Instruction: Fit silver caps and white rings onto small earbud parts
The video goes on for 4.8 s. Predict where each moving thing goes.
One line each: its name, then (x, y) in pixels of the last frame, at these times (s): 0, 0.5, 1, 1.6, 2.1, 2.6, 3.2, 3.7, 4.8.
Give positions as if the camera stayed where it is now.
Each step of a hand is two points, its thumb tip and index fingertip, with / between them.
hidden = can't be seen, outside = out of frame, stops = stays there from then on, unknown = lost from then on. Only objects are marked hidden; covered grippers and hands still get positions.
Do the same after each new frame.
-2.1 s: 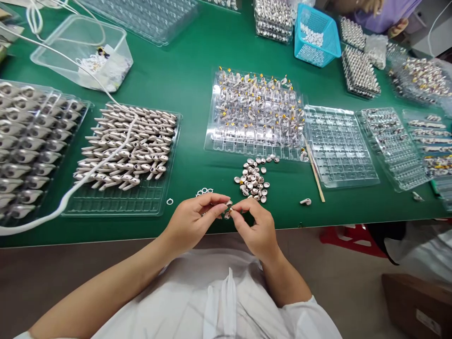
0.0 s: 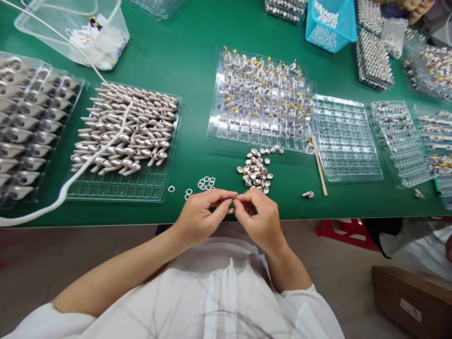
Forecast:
small silver earbud part with cap and yellow tab: (232, 205) (235, 210) (233, 209) (235, 206) (239, 204) (239, 204) (236, 207) (239, 206) (241, 207)
left hand: (230, 202)/(237, 198) (229, 207)/(242, 204) (234, 204)/(238, 203) (237, 198)/(237, 198) (238, 202)/(240, 203) (241, 208)/(242, 205) (241, 209)/(236, 213) (246, 210)/(234, 218) (232, 210)/(241, 209)
right hand: (239, 202)/(237, 205) (236, 204)/(241, 207) (236, 204)/(238, 207) (231, 215)/(235, 211) (240, 213)/(239, 202) (242, 211)/(241, 199) (241, 215)/(236, 203) (243, 214)/(239, 206) (246, 212)/(242, 201)

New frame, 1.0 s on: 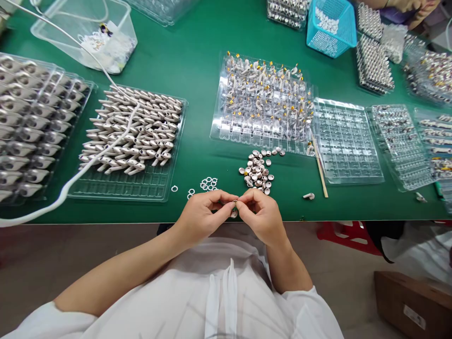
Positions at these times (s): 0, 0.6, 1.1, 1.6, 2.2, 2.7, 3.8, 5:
left hand: (236, 204)/(239, 203) (239, 198)/(239, 198) (240, 202)/(242, 203) (242, 208)/(244, 205) (242, 208)/(237, 213) (247, 210)/(235, 218) (234, 210)/(242, 209) (232, 211)/(241, 212)
right hand: (237, 204)/(239, 207) (232, 215)/(237, 211) (242, 213)/(240, 202) (244, 211)/(243, 199) (242, 215)/(238, 203) (244, 214)/(241, 206) (248, 212)/(243, 201) (244, 215)/(242, 204)

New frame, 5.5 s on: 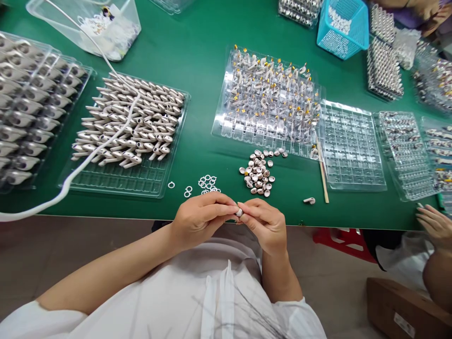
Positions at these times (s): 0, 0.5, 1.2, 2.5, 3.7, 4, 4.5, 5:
right hand: (241, 218)/(241, 206) (241, 220)/(237, 207) (241, 218)/(238, 205) (237, 216)/(233, 199) stops

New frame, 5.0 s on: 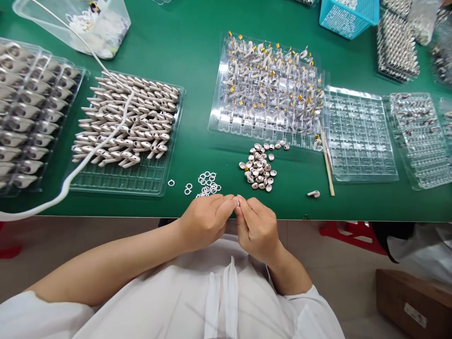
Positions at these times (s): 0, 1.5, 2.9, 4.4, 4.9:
small silver earbud part with cap and yellow tab: (237, 202) (239, 203) (242, 211) (242, 202) (245, 208)
left hand: (229, 207)/(239, 206) (224, 207)/(242, 204) (228, 217)/(247, 212) (231, 205)/(244, 201) (233, 207)/(245, 207)
right hand: (240, 211)/(235, 198) (241, 211)/(234, 197) (243, 219)/(237, 207) (245, 213)/(241, 193) (248, 213)/(245, 199)

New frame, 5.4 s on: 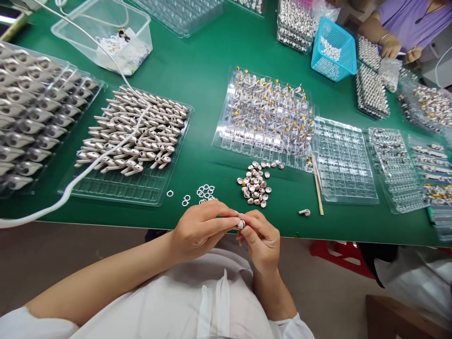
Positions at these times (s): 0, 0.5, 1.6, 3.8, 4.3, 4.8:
right hand: (244, 229)/(240, 218) (243, 230)/(241, 218) (241, 233)/(241, 220) (236, 226)/(233, 214) (228, 228)/(231, 212) (239, 227)/(237, 214)

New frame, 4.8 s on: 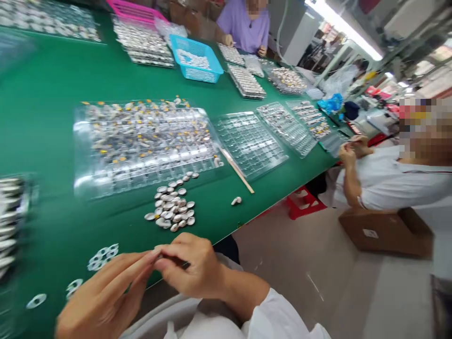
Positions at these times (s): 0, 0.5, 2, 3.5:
small silver earbud part with cap and yellow tab: (158, 255) (158, 254) (151, 256) (234, 224)
right hand: (153, 268)/(152, 255) (164, 256)/(154, 253) (157, 258)/(150, 250) (236, 226)/(231, 219)

